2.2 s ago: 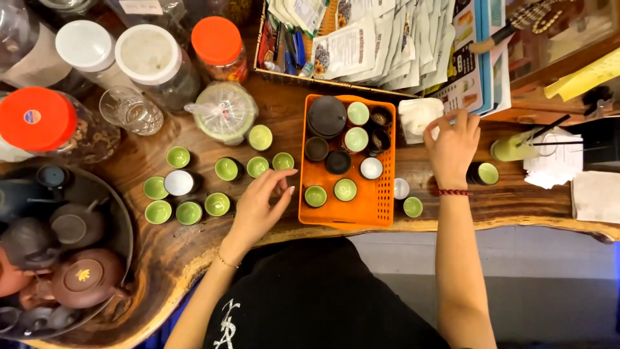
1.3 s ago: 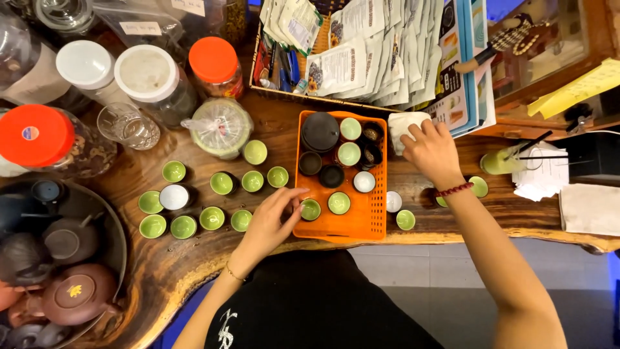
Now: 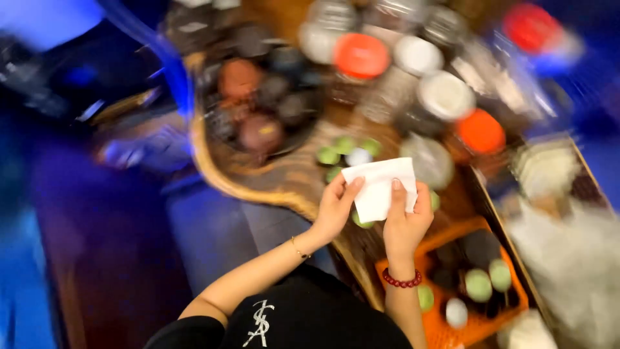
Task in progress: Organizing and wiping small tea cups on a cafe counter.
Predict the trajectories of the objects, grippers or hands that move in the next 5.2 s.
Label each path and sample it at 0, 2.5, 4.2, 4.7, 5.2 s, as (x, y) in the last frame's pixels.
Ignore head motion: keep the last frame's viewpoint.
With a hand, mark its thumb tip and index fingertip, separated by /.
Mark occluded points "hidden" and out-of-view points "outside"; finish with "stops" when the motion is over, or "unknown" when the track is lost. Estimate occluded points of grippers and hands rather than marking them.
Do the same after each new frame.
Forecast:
white paper tissue: (382, 188) hidden outside outside (321, 324)
left hand: (359, 178)/(367, 169) outside outside outside (324, 310)/(334, 326)

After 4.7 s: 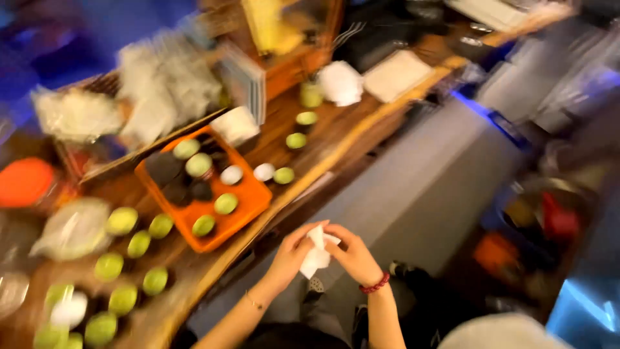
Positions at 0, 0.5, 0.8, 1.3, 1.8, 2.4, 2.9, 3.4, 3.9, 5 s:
white paper tissue: (316, 251) (228, 186) (193, 165) (187, 124) (193, 115) (176, 101) (155, 128) (122, 151) (139, 148) hidden
dark tea cup with green interior: (226, 204) (226, 204) (226, 204) (121, 142) (80, 100) (41, 71) (95, 135) (98, 143) (73, 147) (86, 150)
left hand: (313, 238)/(323, 221) (225, 191)/(238, 184) (190, 168)/(202, 162) (165, 164)/(151, 149) (136, 133)/(115, 107) (107, 110)/(69, 82) (135, 161)/(113, 137) (136, 162)/(113, 139) (110, 165)/(79, 148) (123, 176)/(120, 167)
right hand: (326, 241)/(321, 227) (236, 180)/(223, 172) (193, 163)/(185, 155) (190, 117)/(189, 112) (194, 114)/(196, 102) (180, 101)/(180, 91) (161, 127)/(156, 118) (134, 153)/(121, 149) (143, 146)/(136, 149) (151, 160)/(148, 156)

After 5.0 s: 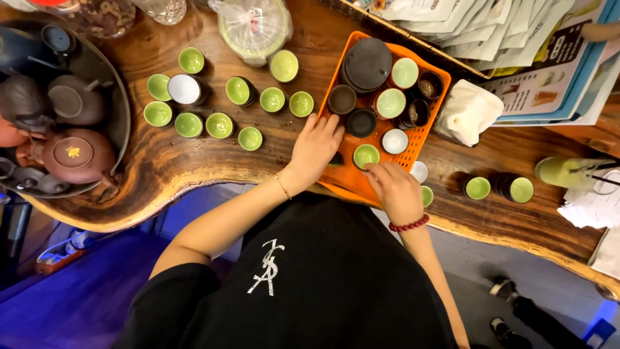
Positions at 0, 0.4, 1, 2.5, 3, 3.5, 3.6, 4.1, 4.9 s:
white paper tissue: hidden hidden (361, 167) (359, 162) (397, 168) (414, 184) (429, 180) (432, 184) (438, 190)
dark tea cup with green interior: (366, 156) (365, 161) (360, 176) (330, 155) (324, 159) (318, 163) stops
dark tea cup with green interior: hidden hidden hidden hidden (373, 161) (375, 172) (378, 171) (390, 178) (401, 175)
left hand: (329, 142)/(335, 128) (355, 137)/(382, 150) (359, 148)/(372, 164) (323, 144)/(327, 136) (326, 155)/(327, 149) (377, 142)/(393, 171) (377, 139)/(395, 167) (397, 152)/(398, 167) (395, 140)/(412, 160)
right hand: (366, 175)/(369, 169) (368, 179)/(366, 168) (366, 186)/(364, 173) (340, 168)/(355, 150) (383, 159)/(392, 158) (391, 173)/(403, 169) (418, 185)/(420, 173) (399, 191)/(399, 175) (446, 198)/(449, 185)

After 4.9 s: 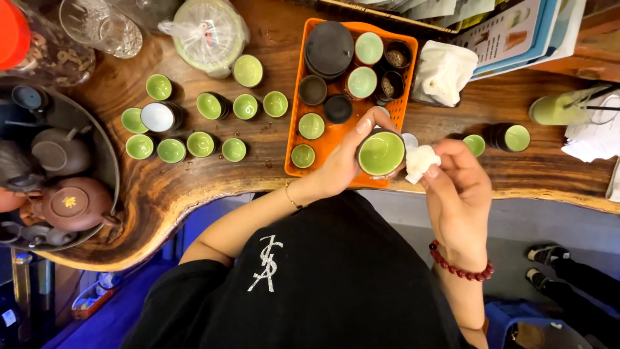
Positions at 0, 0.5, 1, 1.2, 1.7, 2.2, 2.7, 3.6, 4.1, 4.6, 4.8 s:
white paper tissue: (420, 162) (431, 171) (392, 151) (390, 146) (397, 166) (404, 183) (410, 199) (388, 156) (344, 144) (409, 143) (415, 148)
dark tea cup with green interior: (381, 153) (382, 151) (390, 159) (389, 156) (391, 161) (422, 171) (415, 163) (325, 110) (318, 140) (306, 155) (306, 155)
left hand: (367, 118)/(389, 136) (369, 117)/(389, 135) (383, 133)/(397, 144) (380, 127)/(395, 144) (388, 133)/(397, 147) (425, 142)/(427, 170) (411, 143)/(410, 147) (317, 106)/(324, 93) (312, 161)/(313, 103) (284, 126)/(277, 84) (316, 128)/(319, 89)
right hand: (430, 168)/(431, 155) (440, 171)/(439, 174) (401, 154)/(403, 147) (400, 148)/(408, 148) (390, 167)/(396, 153) (429, 177)/(437, 163) (419, 201)/(417, 189) (392, 156)/(380, 145) (328, 136)/(334, 134) (394, 136)/(404, 127) (408, 181)/(443, 156)

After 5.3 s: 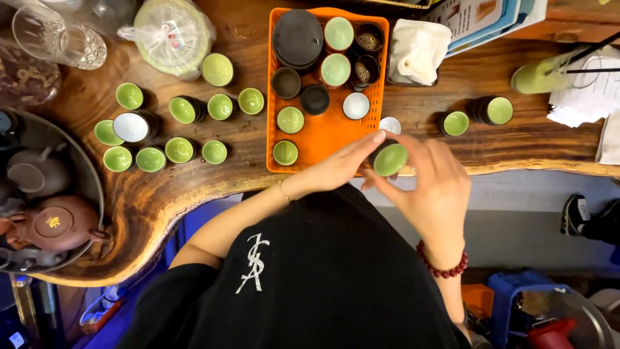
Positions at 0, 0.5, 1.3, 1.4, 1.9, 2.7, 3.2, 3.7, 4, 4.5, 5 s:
white paper tissue: (413, 153) (442, 177) hidden hidden hidden (420, 160) (371, 137) (384, 169) (408, 158) (399, 160) (392, 149)
dark tea cup with green interior: (388, 159) (382, 177) (370, 140) (367, 137) (365, 143) (351, 142) (363, 153) (358, 149) (355, 159) (345, 154) (341, 149)
left hand: (378, 136)/(400, 145) (379, 133)/(402, 177) (359, 109)/(369, 150) (359, 113)/(371, 128) (360, 177)/(380, 139) (330, 108)/(371, 138) (361, 119)/(362, 154) (356, 129)/(363, 136) (350, 130)/(369, 144) (327, 139)/(357, 129) (334, 120)/(348, 139)
right hand: (370, 169)/(399, 138) (432, 178)/(454, 168) (389, 159)/(371, 137) (387, 153)/(374, 130) (380, 151)/(369, 151) (430, 161)/(418, 155) (369, 149)/(370, 139) (394, 164)/(378, 157) (420, 151)/(398, 149) (425, 157)/(407, 160) (358, 155)/(349, 138)

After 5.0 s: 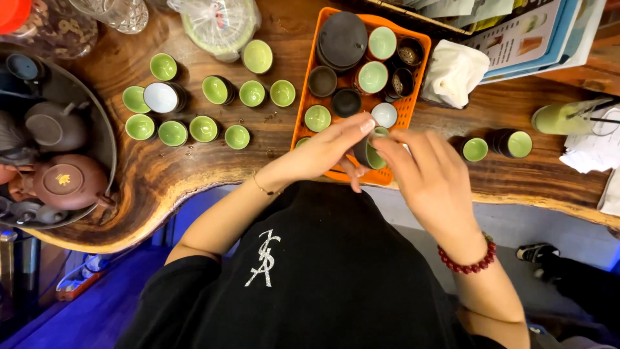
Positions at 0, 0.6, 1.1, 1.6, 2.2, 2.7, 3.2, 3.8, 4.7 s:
white paper tissue: (419, 158) (411, 148) (393, 150) (460, 154) (461, 176) (493, 193) hidden hidden (388, 158)
dark tea cup with green interior: (373, 149) (326, 132) (322, 133) (336, 154) (342, 150) (342, 150) (342, 150) hidden hidden
dark tea cup with white interior: (413, 144) (413, 144) (413, 144) (413, 144) (442, 158) (424, 172) (413, 168) (407, 138) (403, 148)
left hand: (367, 122)/(376, 142) (323, 156)/(341, 116) (323, 152)/(328, 118) (327, 151)/(337, 143) (383, 147)/(395, 140) (410, 126)/(432, 174) (409, 132)/(418, 152) (399, 114)/(404, 118) (395, 115)/(408, 133)
right hand: (387, 159)/(382, 140) (419, 155)/(415, 144) (399, 154)/(395, 146) (466, 154)/(465, 147) (447, 155)/(451, 163) (496, 201)/(492, 179) (417, 177)/(415, 152) (401, 151)/(404, 139) (393, 169)/(397, 153)

